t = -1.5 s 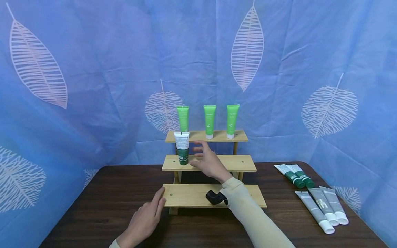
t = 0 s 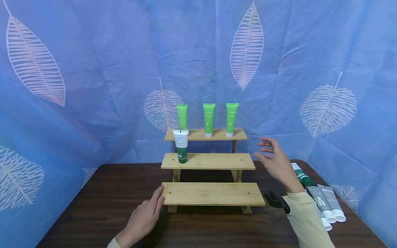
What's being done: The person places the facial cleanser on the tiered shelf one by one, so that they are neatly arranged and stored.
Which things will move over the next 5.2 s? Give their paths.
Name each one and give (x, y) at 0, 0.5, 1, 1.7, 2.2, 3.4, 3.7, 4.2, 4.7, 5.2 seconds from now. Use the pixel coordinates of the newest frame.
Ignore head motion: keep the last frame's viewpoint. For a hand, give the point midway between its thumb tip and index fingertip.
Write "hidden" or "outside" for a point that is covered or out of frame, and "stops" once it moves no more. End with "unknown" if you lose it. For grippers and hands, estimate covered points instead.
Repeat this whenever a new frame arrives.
white and dark green tube: (289, 174) (289, 174) (289, 174) (286, 172) (284, 171) (268, 133) (260, 131) (241, 136) (220, 142) (214, 146)
right hand: (263, 145) (291, 145) (297, 162) (296, 175) (297, 173) (278, 142) (268, 142) (247, 141) (223, 152) (218, 150)

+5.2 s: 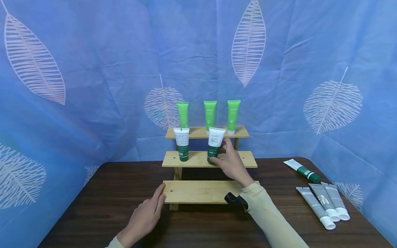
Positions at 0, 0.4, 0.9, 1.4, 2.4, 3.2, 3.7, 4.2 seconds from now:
white and dark green tube: (302, 170) (302, 170) (302, 170) (302, 170) (302, 170) (302, 170) (297, 167) (294, 165)
right hand: (219, 148) (217, 148) (216, 148) (218, 147) (276, 150) (306, 160) unknown

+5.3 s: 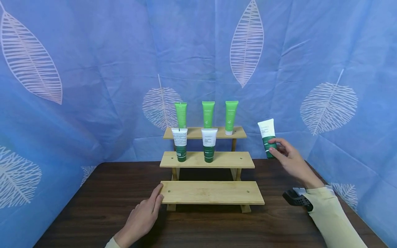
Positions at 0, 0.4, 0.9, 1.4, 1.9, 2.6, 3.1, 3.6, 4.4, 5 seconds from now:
white and dark green tube: (269, 138) (254, 141) (240, 143) (237, 145) stops
gray tube with white cap: (312, 207) (312, 207) (312, 207) (312, 207) (312, 207) (312, 207) (312, 207) (312, 207) (310, 207) (301, 207)
right hand: (274, 145) (261, 151) (247, 147) (243, 148) (243, 148) (258, 155) (278, 165) (297, 180) (309, 207) (299, 206)

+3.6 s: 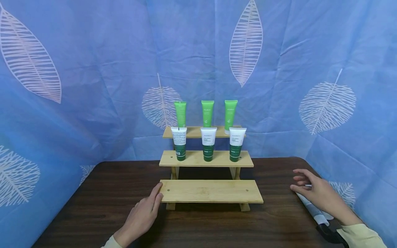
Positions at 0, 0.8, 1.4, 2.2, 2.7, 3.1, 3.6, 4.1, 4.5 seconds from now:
gray tube with white cap: (311, 207) (308, 206) (299, 205) (286, 179) (266, 175) (235, 172) (200, 175) (181, 174) (179, 175)
right hand: (295, 179) (307, 205) (297, 205) (285, 179) (270, 179) (241, 176) (207, 179) (187, 177) (185, 177)

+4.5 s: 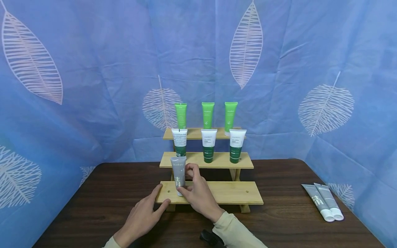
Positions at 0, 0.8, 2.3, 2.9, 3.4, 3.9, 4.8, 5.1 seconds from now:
gray tube with white cap: (318, 202) (318, 202) (318, 202) (318, 202) (315, 200) (309, 198) (288, 197) (288, 197)
right hand: (185, 178) (182, 179) (265, 169) (310, 173) (318, 191) (312, 196) (294, 201) (294, 204)

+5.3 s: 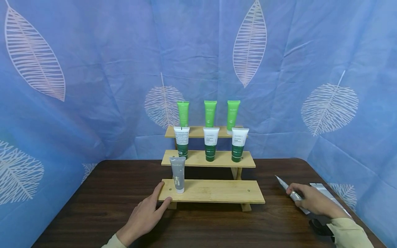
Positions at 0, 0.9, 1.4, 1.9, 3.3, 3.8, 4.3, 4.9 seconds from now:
gray tube with white cap: (293, 195) (272, 165) (249, 167) (225, 164) (212, 174) stops
right hand: (295, 198) (273, 174) (251, 178) (226, 177) (213, 190) (214, 191) (222, 187) (253, 161)

